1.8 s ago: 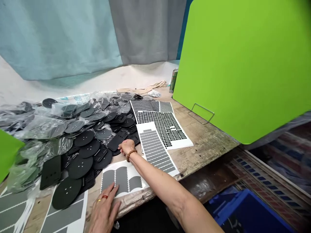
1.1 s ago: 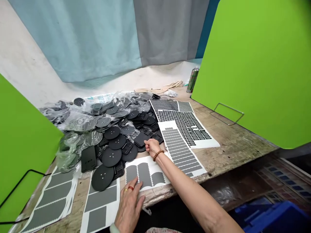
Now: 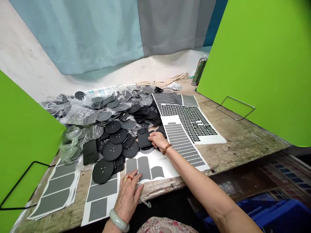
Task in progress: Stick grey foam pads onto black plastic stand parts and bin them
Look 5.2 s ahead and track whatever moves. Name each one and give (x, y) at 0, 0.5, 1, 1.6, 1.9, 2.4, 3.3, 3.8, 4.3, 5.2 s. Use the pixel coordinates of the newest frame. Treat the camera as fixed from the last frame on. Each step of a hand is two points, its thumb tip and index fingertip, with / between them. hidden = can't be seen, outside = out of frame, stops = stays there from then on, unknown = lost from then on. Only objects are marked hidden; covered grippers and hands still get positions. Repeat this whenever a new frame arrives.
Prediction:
black plastic stand with round base: (144, 140) (143, 136) (144, 131) (137, 141) (141, 145) (146, 149) (151, 160) (118, 159) (76, 212) (86, 222)
left hand: (140, 183)/(142, 174) (143, 154)/(139, 147) (135, 141)/(140, 142) (135, 148)/(135, 148) (134, 151)/(139, 150) (144, 157)/(145, 155) (149, 158)/(147, 153) (112, 154)/(112, 149) (73, 200)/(74, 190) (83, 207)/(85, 199)
right hand: (147, 138)/(152, 137) (147, 136)/(153, 134) (151, 132)/(151, 130) (142, 142)/(145, 140) (145, 148)/(144, 145) (151, 152)/(151, 151) (157, 171)/(156, 162) (166, 174)/(166, 178) (119, 193)/(116, 198) (109, 196)/(108, 199)

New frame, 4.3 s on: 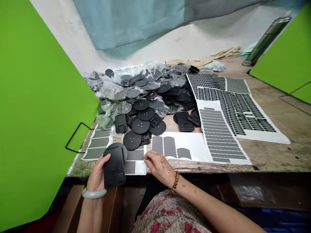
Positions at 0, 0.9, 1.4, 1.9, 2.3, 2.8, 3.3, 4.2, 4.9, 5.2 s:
black plastic stand with round base: (115, 164) (120, 173) (120, 173) (121, 173) (122, 171) (157, 174) (161, 170) stops
long narrow grey foam strip: hidden (133, 161) (133, 160) (133, 160) (142, 167) (157, 155) (160, 153) stops
left hand: (112, 156)/(112, 149) (118, 163)/(118, 158) (118, 163)/(118, 157) (118, 162)/(118, 157) (121, 162)/(121, 157) (154, 161)/(149, 153) (159, 157)/(152, 149) stops
right hand: (147, 161)/(145, 164) (137, 161)/(136, 163) (138, 161)/(136, 163) (138, 162)/(136, 163) (147, 161)/(150, 166) (164, 153)/(167, 160) (166, 152)/(169, 157) stops

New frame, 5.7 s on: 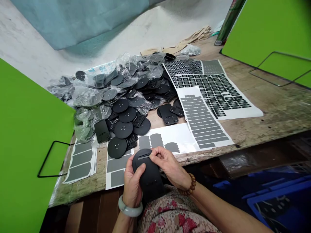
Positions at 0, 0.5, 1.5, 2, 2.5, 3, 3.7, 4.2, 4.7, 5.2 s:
black plastic stand with round base: (148, 174) (148, 174) (150, 173) (151, 173) (153, 174) (143, 162) (151, 153) (175, 140) (179, 142) (179, 142)
long narrow grey foam strip: (144, 157) (144, 156) (145, 155) (146, 155) (148, 155) (134, 146) (144, 137) (175, 125) (180, 129) (181, 129)
left hand: (144, 161)/(138, 154) (139, 158)/(137, 153) (141, 156)/(138, 153) (142, 156)/(139, 152) (145, 156)/(140, 154) (131, 149)/(129, 150) (150, 157)/(147, 152) (180, 149)/(171, 140) (182, 147)/(175, 142) (183, 148)/(175, 141)
right hand: (150, 154)/(153, 159) (150, 155)/(152, 159) (154, 153)/(155, 156) (153, 150)/(156, 151) (153, 152)/(156, 150) (156, 170)/(157, 163) (162, 165)/(164, 159) (214, 129)/(211, 132) (228, 115)/(226, 116) (227, 115)/(228, 116)

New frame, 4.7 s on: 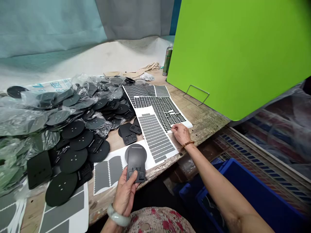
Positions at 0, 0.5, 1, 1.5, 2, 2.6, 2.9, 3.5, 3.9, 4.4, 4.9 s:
black plastic stand with round base: (136, 162) (136, 162) (136, 164) (126, 167) (125, 166) (124, 166) (124, 166) (123, 165) (122, 164) stops
long narrow grey foam strip: (137, 148) (137, 148) (137, 149) (125, 151) (124, 151) (123, 151) (123, 151) (123, 150) (122, 149) (120, 149) (118, 150)
small thin grey foam pad: hidden (172, 127) (169, 133) (131, 177) (128, 177) (127, 177) (127, 177) (127, 174) (126, 174) (125, 173) (124, 171)
left hand: (137, 168)/(133, 162) (137, 169)/(133, 162) (136, 171)/(134, 162) (131, 179)/(125, 166) (130, 177)/(123, 165) (131, 176)/(123, 165) (131, 176)/(122, 165) (125, 173)/(120, 164) (124, 172)/(119, 164) stops
right hand: (173, 129)/(172, 130) (172, 130)/(173, 130) (171, 134)/(173, 136) (137, 173)/(141, 178) (134, 173)/(135, 177) (134, 173)/(133, 177) (134, 172)/(133, 176) (133, 171)/(132, 174) (133, 171)/(131, 174) (132, 171)/(130, 173) (131, 167)/(131, 167)

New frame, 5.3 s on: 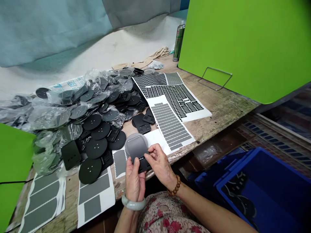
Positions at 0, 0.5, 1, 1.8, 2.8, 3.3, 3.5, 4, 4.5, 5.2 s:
black plastic stand with round base: (138, 152) (138, 153) (135, 154) (134, 150) (136, 157) (156, 152) (156, 152) (149, 147) (157, 151) (157, 151)
long narrow grey foam strip: (135, 138) (134, 139) (130, 139) (127, 142) hidden hidden hidden hidden hidden hidden
left hand: (138, 156)/(134, 152) (139, 158)/(135, 154) (135, 158)/(132, 156) (133, 158)/(132, 150) (130, 156)/(126, 148) (153, 148)/(151, 144) (153, 149)/(150, 145) (145, 146)/(142, 140) (154, 148)/(151, 144) (154, 149)/(150, 145)
right hand: (146, 154)/(148, 152) (145, 156)/(149, 153) (144, 154)/(147, 150) (141, 162)/(140, 156) (184, 140)/(183, 141) (183, 145)/(181, 146) (184, 145)/(183, 146) (184, 146)/(182, 146) (184, 146)/(180, 143) (183, 146)/(181, 148)

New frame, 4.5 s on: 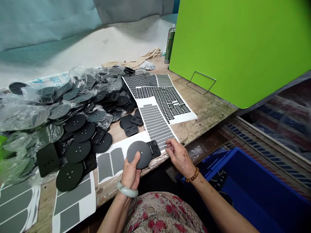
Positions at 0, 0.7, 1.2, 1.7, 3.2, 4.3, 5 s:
black plastic stand with round base: (143, 153) (143, 154) (139, 155) (122, 166) stops
grey foam strip: hidden (165, 149) (163, 149) (138, 162) (139, 160) stops
left hand: (139, 151)/(137, 147) (140, 151)/(137, 147) (133, 153)/(131, 147) (115, 163)/(111, 155) (117, 160)/(115, 155) (117, 160)/(115, 154) (116, 162)/(112, 155)
right hand: (170, 148)/(166, 145) (169, 148)/(167, 150) (167, 147)/(167, 150) (143, 162)/(146, 167) (143, 161)/(144, 165) (144, 160)/(141, 164) (143, 160)/(143, 156)

